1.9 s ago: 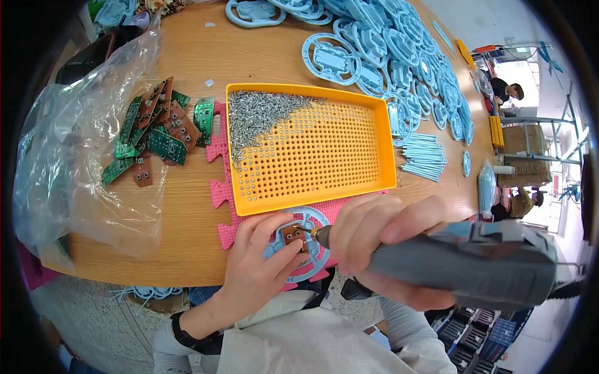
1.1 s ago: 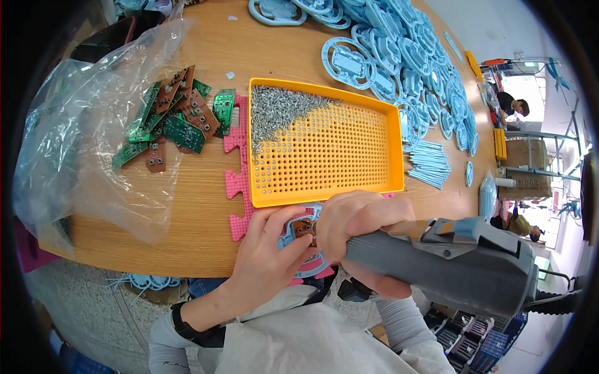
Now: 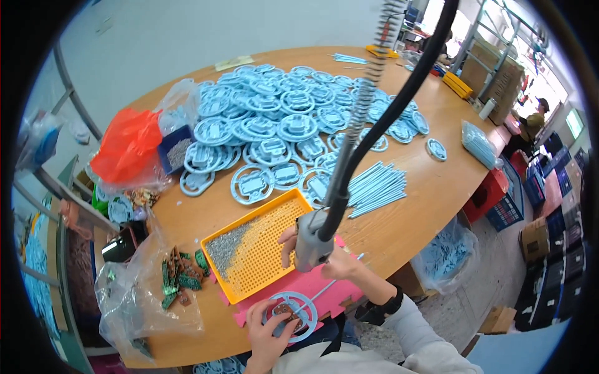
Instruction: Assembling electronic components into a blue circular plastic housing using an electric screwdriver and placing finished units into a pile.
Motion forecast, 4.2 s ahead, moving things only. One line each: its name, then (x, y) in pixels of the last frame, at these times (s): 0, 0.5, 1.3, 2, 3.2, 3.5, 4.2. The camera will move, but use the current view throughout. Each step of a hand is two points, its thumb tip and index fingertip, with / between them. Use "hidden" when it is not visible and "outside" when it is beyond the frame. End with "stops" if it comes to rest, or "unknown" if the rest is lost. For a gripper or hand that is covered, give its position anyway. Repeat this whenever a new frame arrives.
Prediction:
grey electric screwdriver: (313, 241) (355, 210) stops
blue circular housing with rod: (290, 316) (306, 315) (284, 316) (270, 312) hidden hidden hidden
blue circular housing cover: hidden hidden (361, 108) (280, 340) (282, 313) stops
left hand: (295, 324)/(287, 316) (289, 323)/(281, 317) (288, 323)/(278, 316) outside/(250, 309) (269, 331)/(261, 309) (268, 331)/(262, 308) (280, 325)/(273, 305)
right hand: (305, 264)/(283, 240) (358, 142)/(365, 136) (362, 113)/(364, 113) (310, 355)/(291, 338) (300, 327)/(271, 314) (300, 327)/(272, 313) (287, 339)/(255, 307)

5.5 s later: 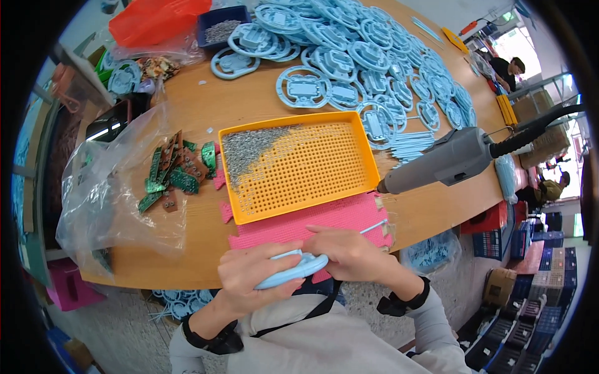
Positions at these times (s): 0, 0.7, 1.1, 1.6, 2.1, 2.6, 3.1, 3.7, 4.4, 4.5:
grey electric screwdriver: (440, 163) (447, 168) (422, 107) (383, 84) (372, 85) (396, 198) (381, 223) (377, 231) (372, 251) (376, 240)
blue circular housing with rod: (292, 262) (297, 250) (299, 247) stops
left hand: (300, 278)/(296, 255) (299, 284)/(323, 271) (303, 280)/(323, 262) (304, 280)/(317, 261) stops
right hand: (320, 262)/(302, 250) (416, 180)/(413, 149) (441, 124)/(389, 91) (370, 97)/(345, 79) (348, 104)/(332, 85) (420, 280)/(365, 187) (369, 295)/(337, 204) (357, 295)/(324, 217) (355, 291)/(308, 230) (358, 287)/(307, 228)

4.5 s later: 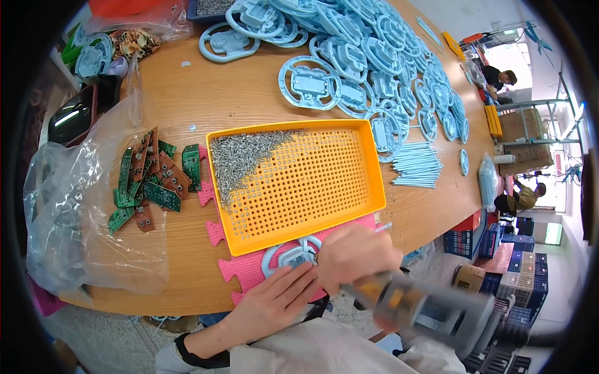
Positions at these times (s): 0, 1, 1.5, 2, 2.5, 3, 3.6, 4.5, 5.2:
grey electric screwdriver: (423, 310) (428, 279) (455, 141) (424, 107) (462, 152) (434, 314) (419, 331) (456, 169) (424, 108)
right hand: (388, 338)/(331, 277) (405, 334)/(361, 263) (467, 166)/(408, 90) (410, 123)/(366, 82) (480, 173)/(418, 101) (420, 349)/(396, 288) (384, 364)/(372, 298) (475, 196)/(416, 113) (411, 125)/(372, 82)

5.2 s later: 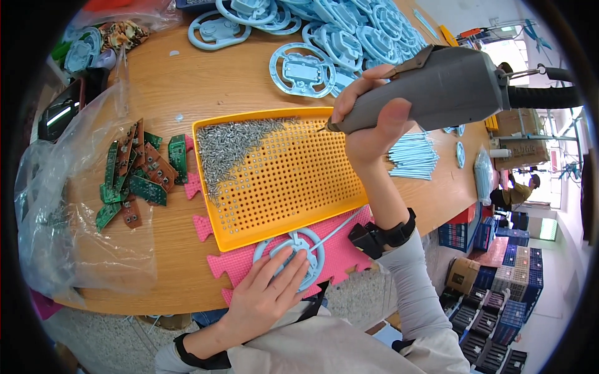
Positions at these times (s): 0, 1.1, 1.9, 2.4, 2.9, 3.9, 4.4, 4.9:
grey electric screwdriver: (426, 93) (440, 247) (377, 330) (382, 310) (386, 316) (331, 291) (323, 287) (326, 300)
left hand: (300, 292)/(302, 265) (293, 291)/(303, 264) (304, 295)/(308, 272) (306, 295)/(309, 270) (302, 292)/(310, 266) stops
right hand: (412, 110)/(369, 67) (470, 303)/(402, 205) (339, 362)/(281, 274) (355, 351)/(290, 267) (417, 367)/(325, 276) (343, 352)/(251, 242) (346, 350)/(251, 239) (336, 358)/(250, 252)

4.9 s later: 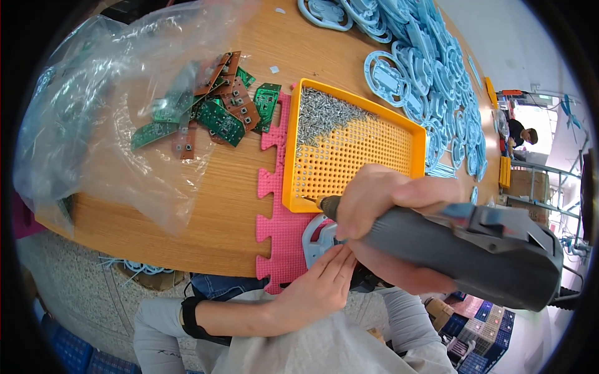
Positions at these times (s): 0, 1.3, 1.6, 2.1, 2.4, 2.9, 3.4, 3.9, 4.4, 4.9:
grey electric screwdriver: (454, 248) (421, 332) (417, 326) (464, 293) (476, 179) (468, 178) (482, 279) (435, 340) (427, 342) (436, 333)
left hand: (331, 286)/(347, 257) (334, 293)/(357, 261) (333, 289)/(356, 257) (328, 292)/(344, 262) (332, 284)/(348, 255) (333, 284)/(349, 255) (327, 279)/(345, 254) (322, 280)/(360, 246) stops
right hand: (426, 317)/(401, 200) (390, 367)/(379, 296) (386, 362)/(376, 293) (454, 349)/(449, 270) (489, 241)/(447, 118) (465, 209)/(395, 105) (499, 330)/(507, 258) (417, 370)/(414, 316) (398, 371)/(399, 316) (407, 362)/(403, 307)

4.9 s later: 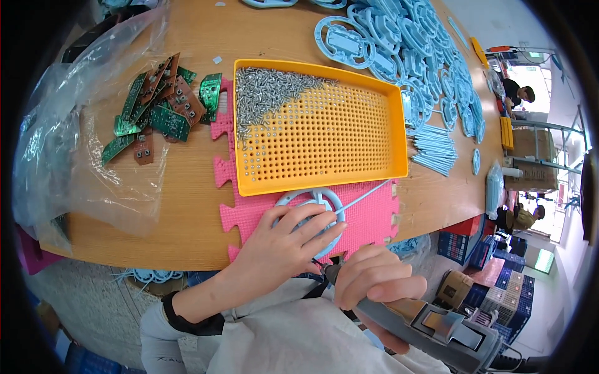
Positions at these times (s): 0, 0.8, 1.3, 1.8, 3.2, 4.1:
grey electric screwdriver: (426, 325) (448, 75) (476, 90) (475, 240) (468, 234) (498, 184)
left hand: (308, 272)/(341, 228) (318, 268)/(336, 229) (332, 263)/(348, 205) (330, 255)/(344, 221) (326, 254)/(343, 217) (269, 187)/(267, 131)
right hand: (395, 359)/(380, 294) (461, 97)/(382, 30) (479, 104)/(402, 36) (473, 289)/(449, 209) (449, 282)/(411, 195) (472, 201)/(437, 148)

